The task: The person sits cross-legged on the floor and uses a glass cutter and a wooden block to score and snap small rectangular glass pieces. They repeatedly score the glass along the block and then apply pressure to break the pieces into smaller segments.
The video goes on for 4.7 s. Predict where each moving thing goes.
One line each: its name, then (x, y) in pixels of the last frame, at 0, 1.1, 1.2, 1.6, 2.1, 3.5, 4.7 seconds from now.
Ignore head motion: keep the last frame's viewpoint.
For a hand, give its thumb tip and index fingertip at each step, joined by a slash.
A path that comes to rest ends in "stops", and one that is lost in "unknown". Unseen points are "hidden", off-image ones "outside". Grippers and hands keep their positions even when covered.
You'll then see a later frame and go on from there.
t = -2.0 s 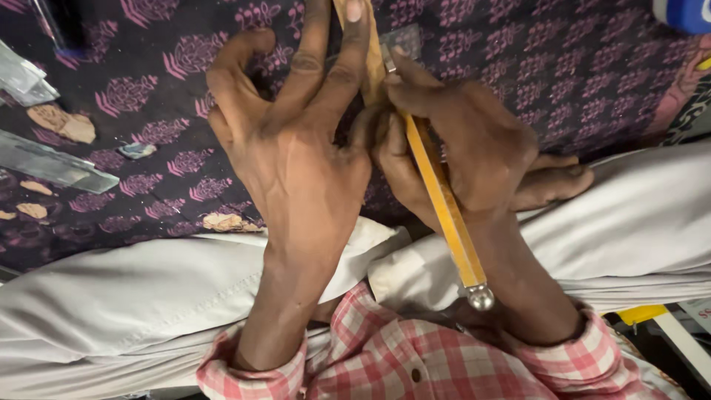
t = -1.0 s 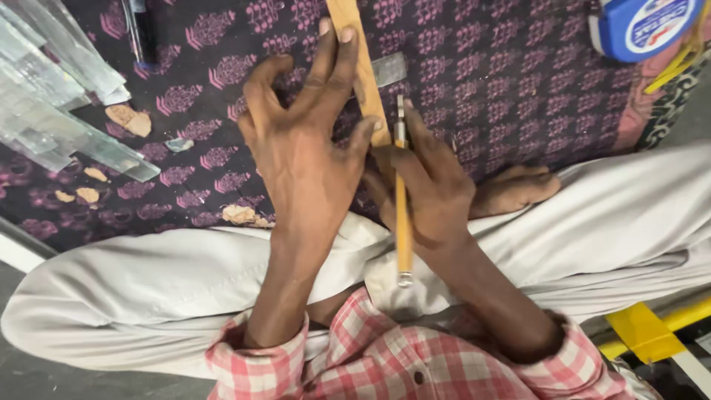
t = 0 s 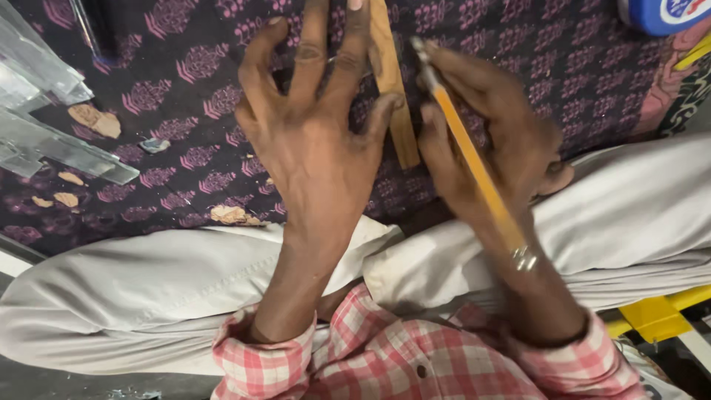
yellow-handled glass cutter: (469, 153) (486, 166) (468, 159) (466, 197) (624, 190) (394, 162) (389, 165)
long wooden block: (389, 76) (383, 72) (384, 69) (406, 89) (431, 83) stops
clear glass strip: (364, 58) (364, 58) (364, 58) (364, 58) (364, 58) (330, 98) (312, 92)
left hand: (387, 106)/(356, 27) (389, 109)/(358, 17) (390, 111)/(360, 18) (395, 116)/(378, 36) (373, 151)/(354, 106) (273, 169)/(281, 147) (263, 159)/(270, 140)
right hand: (429, 104)/(452, 62) (433, 122)/(445, 99) (431, 111)/(445, 86) (426, 138)/(445, 127) (594, 128)/(574, 121) (402, 187)/(390, 136) (409, 198)/(390, 165)

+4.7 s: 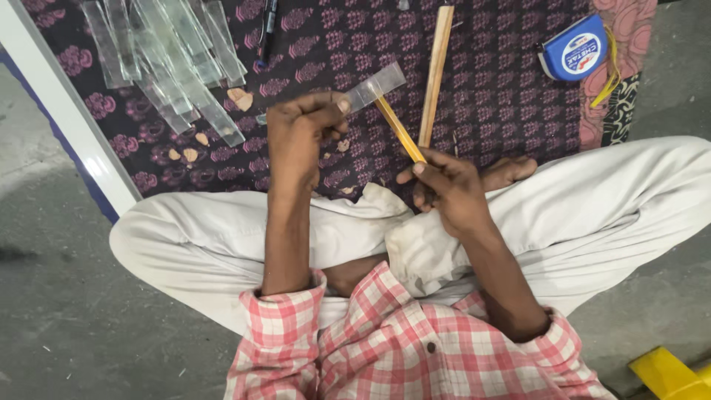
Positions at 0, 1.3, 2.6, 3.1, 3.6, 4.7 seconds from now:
yellow-handled glass cutter: (408, 142) (403, 136) (406, 134) (415, 138) (407, 165) (412, 152)
clear glass strip: (370, 89) (354, 88) (331, 195) (336, 194) (364, 102) (374, 105)
small square glass piece: hidden hidden (350, 84) (366, 72) stops
left hand: (343, 102)/(347, 97) (337, 94)/(327, 66) (335, 86)/(320, 68) (340, 195)/(324, 191) (349, 117)/(330, 75) (359, 117)/(323, 71)
right hand: (420, 162)/(407, 148) (424, 161)/(403, 150) (427, 159)/(408, 149) (434, 164)/(415, 154) (428, 190)/(404, 179) (426, 189)/(404, 175)

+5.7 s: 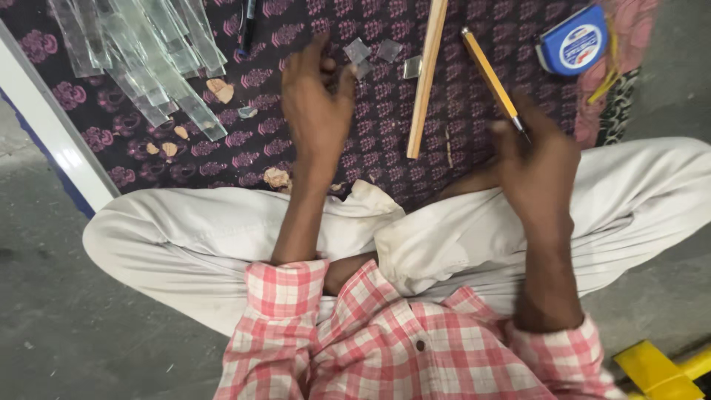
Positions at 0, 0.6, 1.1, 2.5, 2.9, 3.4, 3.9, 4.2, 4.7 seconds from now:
yellow-handled glass cutter: (495, 86) (481, 86) (469, 87) stops
long wooden block: (427, 76) (411, 114) (429, 84) (433, 78) (433, 78) (433, 78) (433, 78) (440, 83) (365, 103)
clear glass strip: hidden hidden hidden hidden hidden hidden hidden (301, 83) (333, 96)
left hand: (347, 70)/(326, 39) (354, 73)/(333, 66) (361, 75)/(345, 68) (260, 36)/(255, 39) (213, 102)/(185, 101) (209, 83)/(202, 80) (190, 97)/(186, 95) (294, 101)/(290, 95) (297, 90)/(291, 77)
right hand: (500, 126)/(515, 97) (382, 69)/(391, 48) (411, 78)/(414, 63) outside (516, 10)/(526, 21) (471, 61)/(491, 51) (468, 52)/(495, 52) (426, 85)/(449, 80) (366, 114)/(384, 98)

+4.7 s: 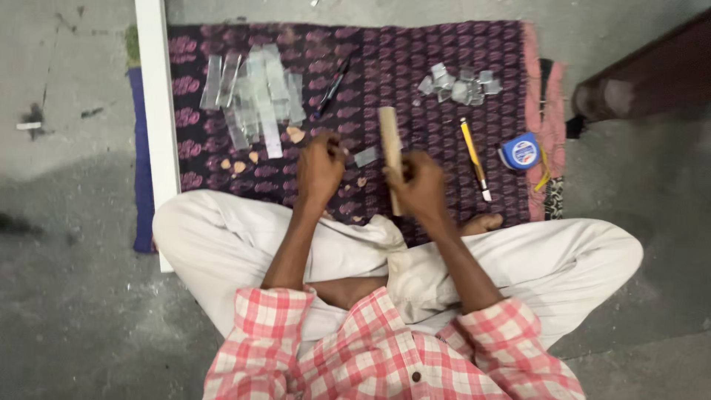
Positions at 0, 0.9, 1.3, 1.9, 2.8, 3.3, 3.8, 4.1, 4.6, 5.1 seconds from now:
yellow-handled glass cutter: (474, 159) (474, 159) (461, 156) (437, 191) (355, 160) (364, 154) (374, 168) (372, 174) stops
long wooden block: (392, 159) (350, 166) (357, 170) (353, 171) (340, 142) (344, 140) (348, 144) (353, 138) stops
clear glass strip: (362, 158) (382, 157) stops
left hand: (340, 148)/(337, 139) (361, 174)/(335, 134) (356, 175)/(336, 134) (360, 183)/(334, 139) (358, 176)/(330, 129) (347, 170)/(336, 133) (357, 178)/(334, 132) (365, 177)/(342, 128) (369, 175)/(351, 132) (369, 174)/(351, 130)
right hand: (389, 170)/(403, 161) (356, 182)/(361, 168) (468, 162)/(485, 156) (437, 181)/(440, 173) (364, 169)/(364, 158) (373, 175)/(366, 157) (379, 185)/(376, 174) (376, 193)/(375, 182) (376, 190)/(378, 183) (375, 185)/(378, 181)

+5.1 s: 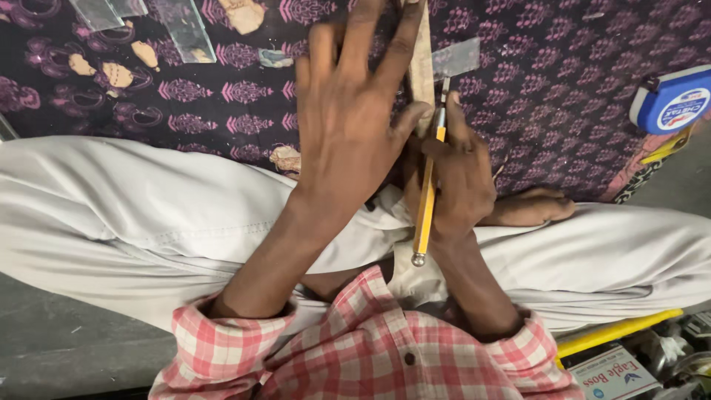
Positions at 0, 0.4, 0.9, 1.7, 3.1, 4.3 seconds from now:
yellow-handled glass cutter: (431, 176) (428, 169) (474, 148) (479, 143) (473, 180) (506, 165)
long wooden block: (421, 61) (417, 65) (417, 79) (416, 81) (448, 82) (448, 86)
left hand: (414, 108)/(416, 3) (411, 113)/(407, 3) (412, 103)/(406, 9) (406, 104)/(396, 22) (450, 113)/(433, 22) (453, 105)/(444, 36)
right hand: (418, 136)/(427, 136) (413, 137)/(427, 133) (443, 109)/(457, 86) (434, 97)/(452, 77) (450, 140)/(466, 131) (478, 109)/(494, 94)

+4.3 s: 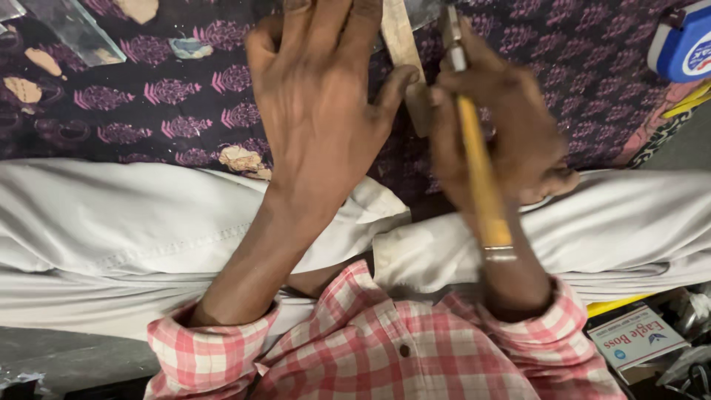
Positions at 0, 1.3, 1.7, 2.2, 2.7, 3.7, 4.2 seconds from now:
yellow-handled glass cutter: (473, 139) (506, 140) (511, 127) (535, 149) (635, 125) (440, 126) (448, 118)
long wooden block: (402, 47) (412, 42) (408, 39) (575, 29) stops
clear glass strip: (420, 13) (420, 13) (420, 13) (420, 13) (393, 14) (405, 12) (382, 23)
left hand: (409, 69)/outside (413, 77)/outside (408, 73)/outside (344, 60)/(330, 16) (357, 82)/(341, 65) (345, 83)/(341, 70) (340, 83)/(337, 71)
right hand: (432, 72)/(449, 51) (445, 75)/(467, 58) (453, 33)/(458, 5) (467, 100)/(528, 81) (554, 111)/(549, 143) (452, 160)/(438, 127) (459, 156)/(448, 120)

